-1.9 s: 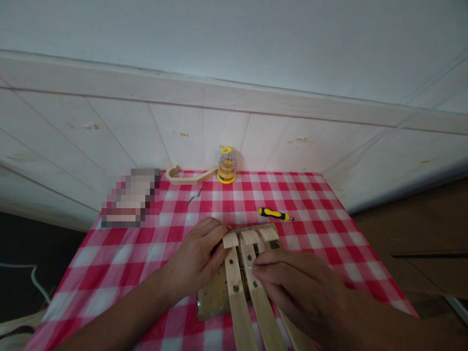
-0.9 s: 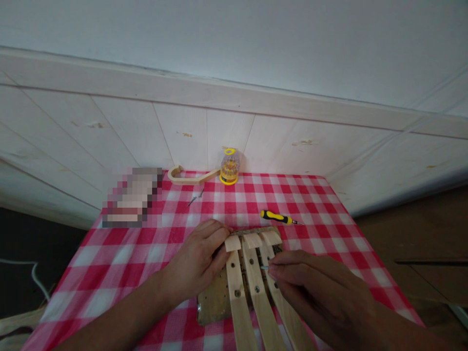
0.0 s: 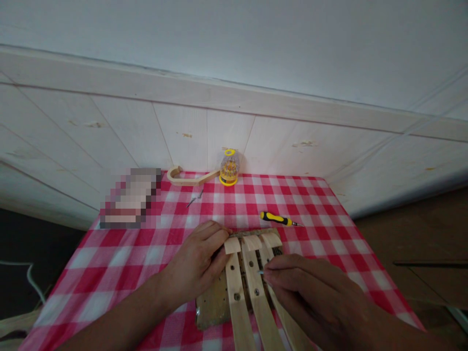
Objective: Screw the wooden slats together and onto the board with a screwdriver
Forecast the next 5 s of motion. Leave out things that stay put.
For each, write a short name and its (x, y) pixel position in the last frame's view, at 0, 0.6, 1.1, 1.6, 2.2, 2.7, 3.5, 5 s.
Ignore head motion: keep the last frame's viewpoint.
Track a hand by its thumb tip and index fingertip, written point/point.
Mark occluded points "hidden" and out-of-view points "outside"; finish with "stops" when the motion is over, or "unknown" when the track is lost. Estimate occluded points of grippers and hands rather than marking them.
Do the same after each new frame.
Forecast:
small silver screw: (261, 272) (264, 273) (265, 275) (256, 273) (258, 270) (247, 272) (278, 260) (276, 270)
right hand: (287, 284)/(269, 282) (290, 281)/(269, 282) (287, 284)/(273, 290) (278, 280)/(262, 282) (283, 277)/(261, 281) (276, 275)/(252, 281) (304, 272)/(283, 268) (297, 280)/(281, 285)

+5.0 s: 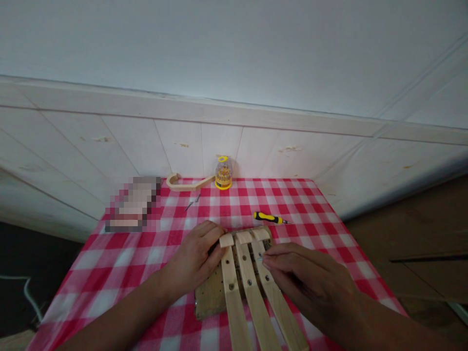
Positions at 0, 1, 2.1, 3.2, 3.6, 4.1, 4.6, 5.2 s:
small silver screw: (261, 255) (246, 259) (225, 259) (222, 260) (224, 260) stops
left hand: (226, 242)/(231, 243) (227, 243)/(230, 246) (222, 241)/(224, 249) (223, 239)/(223, 249) (222, 241)/(224, 248) (222, 242)/(224, 250) (223, 241)/(225, 248) (226, 242)/(228, 245)
right hand: (278, 262)/(265, 267) (258, 267)/(244, 270) (243, 268)/(222, 266) (237, 269)/(219, 270) (240, 267)/(218, 270) (240, 266)/(221, 271) (245, 266)/(221, 267) (280, 220)/(269, 217)

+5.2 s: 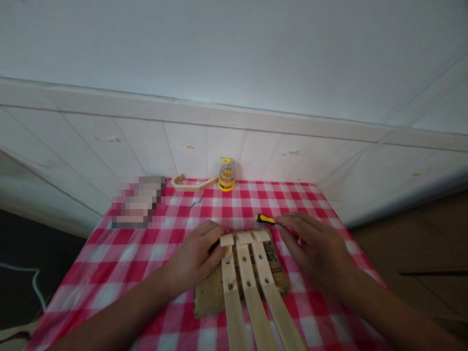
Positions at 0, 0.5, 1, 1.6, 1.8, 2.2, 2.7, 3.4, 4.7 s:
yellow and black screwdriver: (269, 220) (263, 221) (271, 229) (237, 244) (229, 245) (229, 244) (231, 244) (235, 242) (232, 246)
left hand: (226, 242)/(228, 246) (227, 242)/(227, 247) (227, 241)/(225, 249) (228, 242)/(229, 242) (227, 241)/(230, 240) (227, 241)/(229, 240) (226, 242)/(226, 243) (215, 239)/(216, 236) (224, 257)/(218, 269)
right hand: (280, 222)/(270, 219) (268, 224)/(258, 221) (272, 237)/(273, 205) (237, 249)/(236, 217) (232, 249)/(228, 218) (232, 248)/(227, 218) (234, 248)/(227, 219) (236, 245)/(233, 219) (230, 248)/(225, 224)

